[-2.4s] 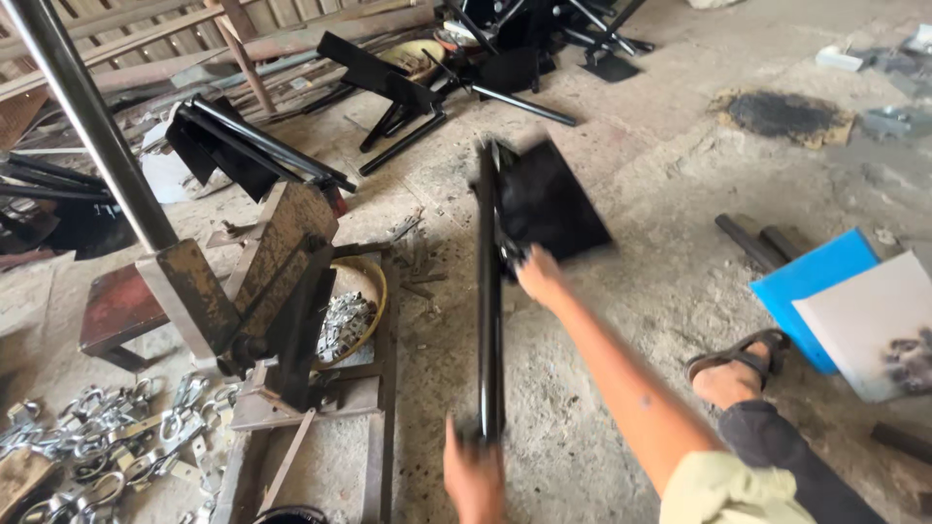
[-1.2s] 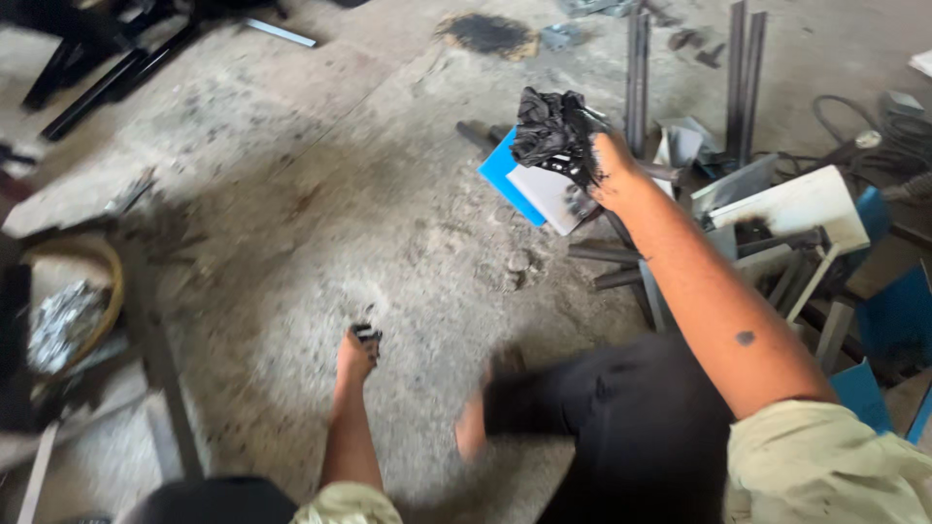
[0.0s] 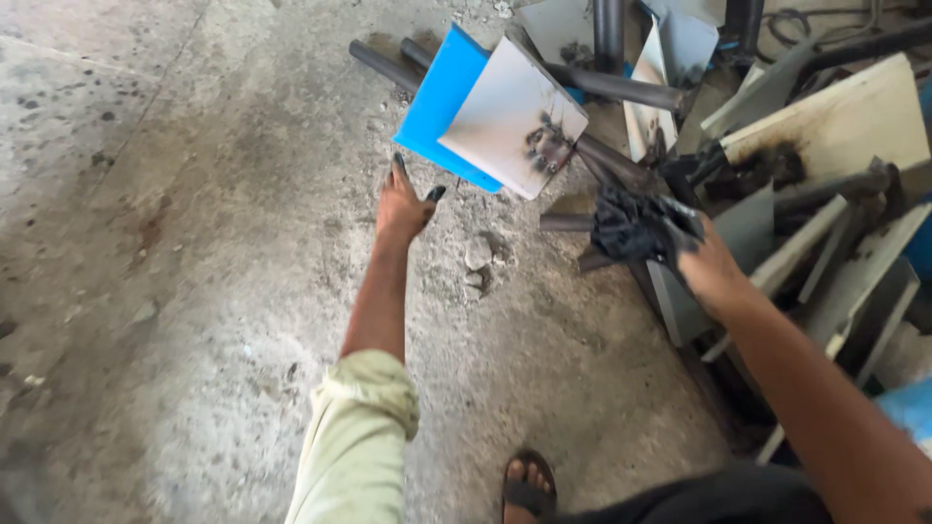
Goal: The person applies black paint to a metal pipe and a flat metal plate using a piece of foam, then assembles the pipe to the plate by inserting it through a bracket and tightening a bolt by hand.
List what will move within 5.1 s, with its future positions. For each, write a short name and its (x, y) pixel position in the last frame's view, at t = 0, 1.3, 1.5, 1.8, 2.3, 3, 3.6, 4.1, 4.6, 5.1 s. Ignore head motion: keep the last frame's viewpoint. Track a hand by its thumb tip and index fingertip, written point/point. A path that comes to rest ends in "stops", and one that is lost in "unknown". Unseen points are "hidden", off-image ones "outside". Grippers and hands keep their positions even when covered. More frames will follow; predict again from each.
black paint-soaked foam rag: (641, 226) (548, 223) (517, 249) (496, 248) (545, 194) (471, 242) (358, 400) (391, 361) (377, 396) (445, 388)
grey plate with metal pipe: (513, 119) (496, 113) (465, 170) (460, 330) (446, 450) (439, 442) (439, 442) (438, 430) (425, 432) (444, 440)
blue plate with metal pipe: (440, 99) (407, 102) (364, 177) (361, 304) (413, 438) (386, 419) (355, 396) (332, 433) (325, 367) (291, 323)
left hand: (438, 204)/(390, 159) (493, 189)/(476, 169) (455, 256)/(440, 233) (425, 374)/(414, 352) (407, 498)/(379, 476) (355, 502)/(350, 478) outside (279, 435)/(242, 412) (268, 321)/(220, 299) (199, 285)/(192, 292)
right hand: (660, 221)/(649, 207) (562, 240)/(544, 211) (545, 264)/(518, 233) (539, 258)/(523, 223) (590, 189)/(592, 174) (508, 214)/(502, 184) (395, 398)/(360, 396) (419, 372)/(386, 360) (405, 394)/(365, 378) (467, 386)/(430, 389)

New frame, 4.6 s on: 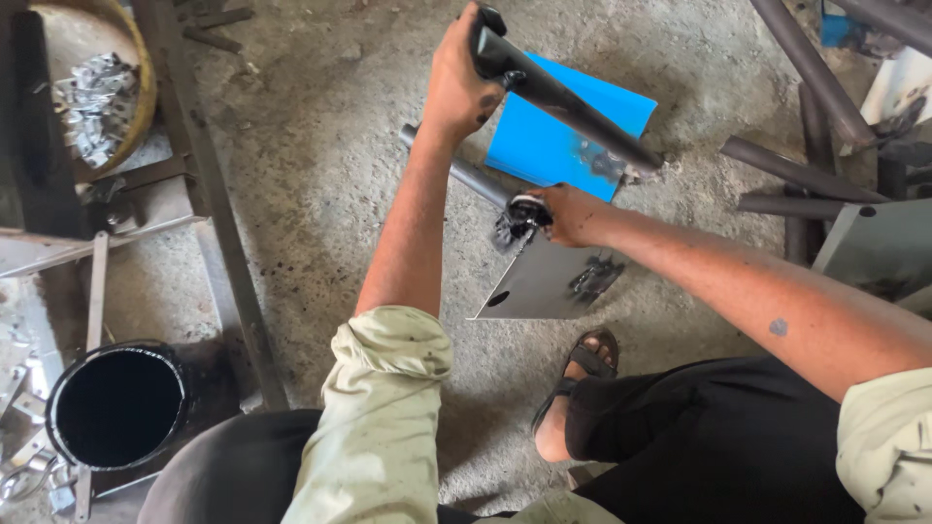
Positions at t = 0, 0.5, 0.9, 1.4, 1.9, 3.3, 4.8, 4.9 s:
black paint-soaked foam rag: (521, 218) (590, 240) (701, 244) (658, 235) (612, 224) (191, 340) hidden hidden
grey plate with metal pipe: (546, 269) (569, 280) (639, 280) (747, 193) (747, 193) hidden hidden hidden
blue plate with metal pipe: (571, 128) (523, 92) (451, 78) (448, 158) (416, 247) (163, 467) stops
left hand: (506, 78)/(492, 27) (441, 26)/(434, 28) (389, 38)/(346, 4) (554, 101)/(556, 50) (470, 188)/(465, 140) (12, 520)/outside (77, 386)/(71, 367) (80, 384)/(76, 364)
right hand: (548, 228)/(518, 197) (612, 250)/(577, 234) (739, 269)/(719, 236) (747, 239)/(743, 209) (632, 241)/(615, 211) (195, 349)/(165, 345) (174, 399)/(148, 377) (167, 393)/(140, 370)

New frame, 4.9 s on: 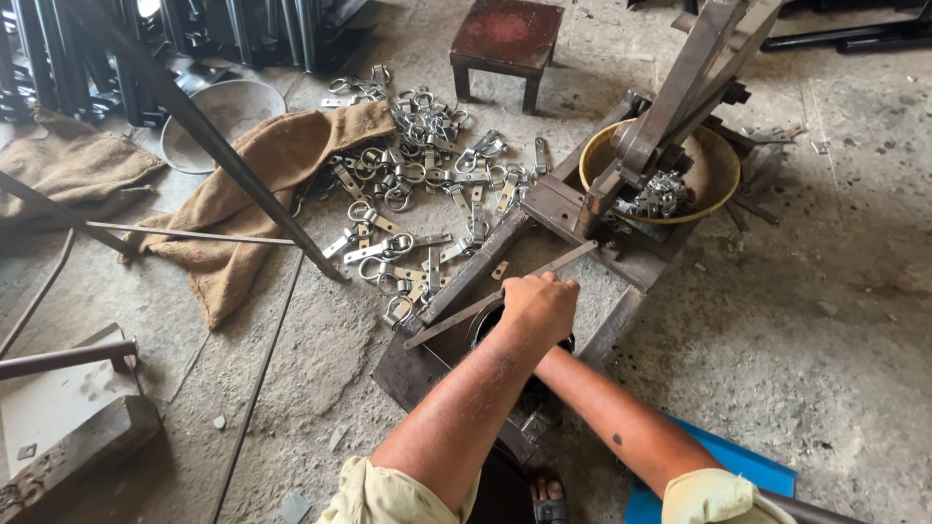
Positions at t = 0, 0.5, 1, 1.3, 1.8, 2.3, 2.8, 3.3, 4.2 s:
black paint-soaked foam rag: hidden hidden hidden hidden (552, 327) (559, 326) (569, 338) (579, 351) (694, 503)
blue plate with metal pipe: (735, 466) (735, 466) (735, 466) (735, 466) (735, 466) (735, 466) (735, 466) (735, 466) (807, 510)
left hand: (559, 310)/(563, 299) (553, 307)/(557, 298) (547, 306)/(551, 293) (543, 301)/(541, 291) (539, 297)/(535, 287) (548, 292)/(546, 283) (563, 293)/(563, 282) (580, 302)/(587, 289) (720, 498)/(735, 465)
right hand: (488, 329)/(492, 302) (506, 324)/(509, 293) (506, 328)/(506, 304) (510, 324)/(512, 300) (535, 330)/(541, 319) (551, 331)/(555, 313) (514, 316)/(519, 296) (576, 352)/(569, 345) (689, 500)/(699, 494)

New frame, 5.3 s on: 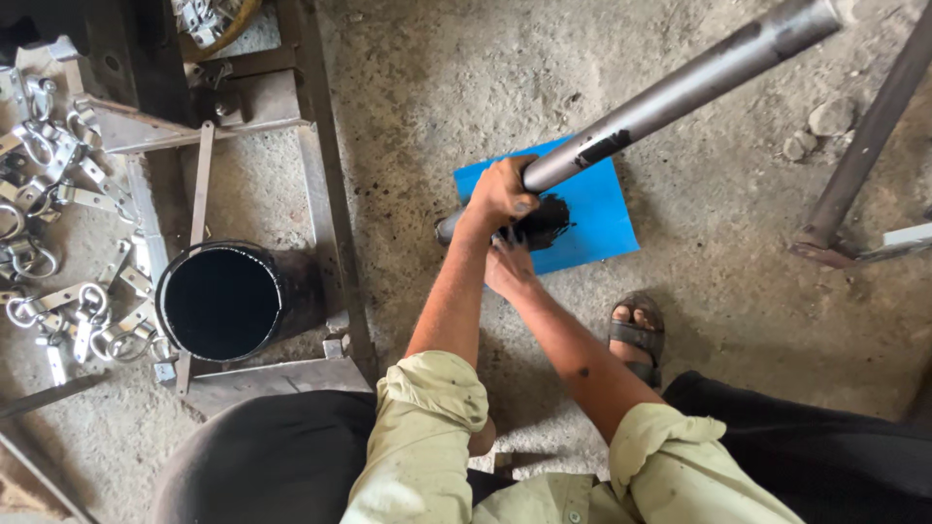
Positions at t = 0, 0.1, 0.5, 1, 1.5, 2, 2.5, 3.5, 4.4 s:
black paint-soaked foam rag: (513, 233) (534, 223) (508, 237) (512, 235) (502, 230) (498, 269) (510, 273) (564, 224) (627, 234)
blue plate with metal pipe: (561, 196) (559, 197) (564, 201) (544, 201) (536, 213) (532, 213) (540, 211) (517, 217) (526, 193)
left hand: (534, 204)/(539, 166) (534, 206)/(540, 171) (539, 196)/(540, 165) (530, 184)/(531, 168) (525, 183)/(523, 170) (520, 181)/(520, 168) (515, 174)/(515, 161) (507, 184)/(505, 172) (520, 164)/(502, 127)
right hand: (483, 261)/(479, 242) (489, 259)/(492, 238) (487, 261)/(476, 244) (509, 258)/(496, 244) (497, 266)/(492, 243) (498, 296)/(489, 272) (510, 305)/(495, 279) (562, 258)/(545, 235) (637, 254)/(619, 241)

